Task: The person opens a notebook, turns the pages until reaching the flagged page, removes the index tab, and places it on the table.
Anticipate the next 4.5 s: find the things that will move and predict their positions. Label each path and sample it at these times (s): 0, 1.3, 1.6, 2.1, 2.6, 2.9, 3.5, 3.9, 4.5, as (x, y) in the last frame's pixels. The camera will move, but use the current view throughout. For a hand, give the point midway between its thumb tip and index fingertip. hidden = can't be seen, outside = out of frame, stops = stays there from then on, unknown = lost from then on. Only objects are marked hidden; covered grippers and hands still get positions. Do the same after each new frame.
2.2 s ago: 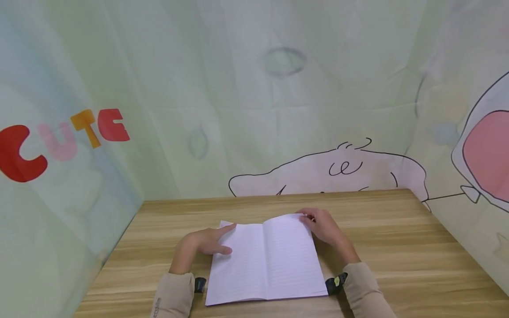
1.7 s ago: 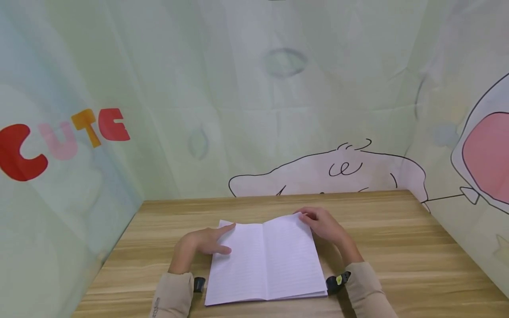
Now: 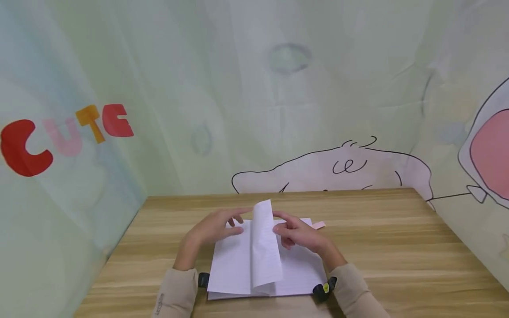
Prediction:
left hand: (239, 218) (243, 225) (240, 227) (234, 229) (229, 234) (227, 236) (227, 238) (222, 244) (221, 250)
right hand: (260, 221) (259, 239) (272, 233) (287, 226) (290, 226) (291, 225) (293, 221) (289, 226) (288, 229)

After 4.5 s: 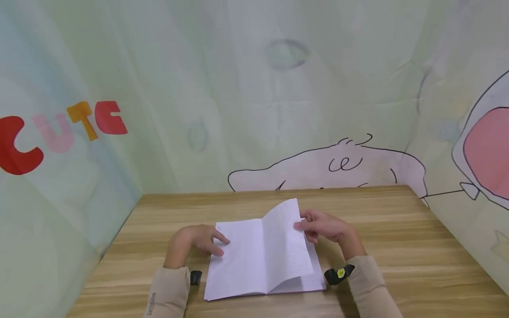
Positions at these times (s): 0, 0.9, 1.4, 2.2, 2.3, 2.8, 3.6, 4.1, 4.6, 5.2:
left hand: (217, 248) (219, 247) (230, 226) (246, 226) (248, 227) (247, 230) (238, 230) (231, 231) (221, 241) (221, 242)
right hand: (284, 227) (263, 224) (254, 222) (245, 242) (245, 244) (242, 241) (274, 228) (286, 225) (289, 224) (292, 220)

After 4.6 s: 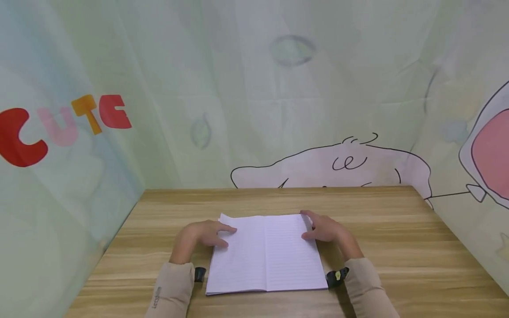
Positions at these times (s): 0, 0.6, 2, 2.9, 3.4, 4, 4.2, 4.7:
right hand: (291, 222) (295, 218) (292, 210) (288, 226) (283, 219) (267, 219) (264, 220) (249, 234)

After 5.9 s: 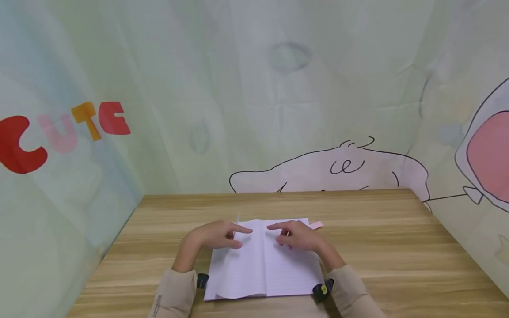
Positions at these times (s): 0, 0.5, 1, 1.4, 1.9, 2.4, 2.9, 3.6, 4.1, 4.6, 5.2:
left hand: (238, 238) (231, 243) (226, 248) (224, 248) (223, 248) (224, 248) (223, 248) (222, 248) (222, 248) (222, 247) (233, 228)
right hand: (263, 233) (281, 228) (288, 227) (289, 225) (291, 218) (289, 213) (287, 208) (288, 223) (283, 222) (273, 226) (254, 236)

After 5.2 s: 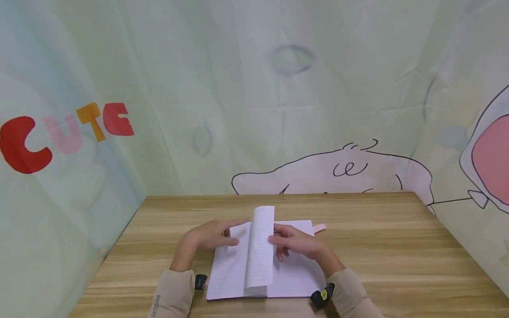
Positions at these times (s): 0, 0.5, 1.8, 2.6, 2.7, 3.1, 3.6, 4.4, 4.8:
left hand: (235, 229) (251, 227) (236, 237) (225, 242) (225, 243) (222, 245) stops
right hand: (256, 238) (247, 246) (284, 235) (294, 226) (295, 226) (295, 221) (298, 220) (294, 209) (291, 208)

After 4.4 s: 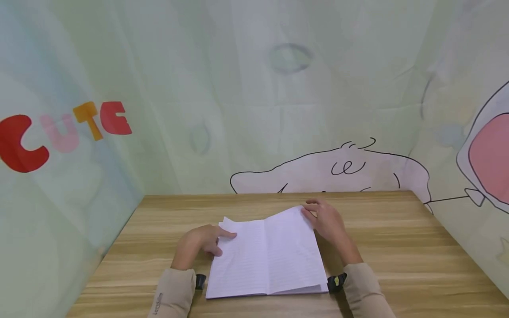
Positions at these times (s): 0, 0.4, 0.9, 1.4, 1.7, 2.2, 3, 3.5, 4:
left hand: (220, 244) (219, 242) (219, 243) (219, 243) (219, 243) (219, 243) (237, 229) (246, 227) (243, 230)
right hand: (292, 207) (289, 207) (290, 213) (286, 222) (281, 219) (270, 223) (253, 234) (244, 241) (251, 244)

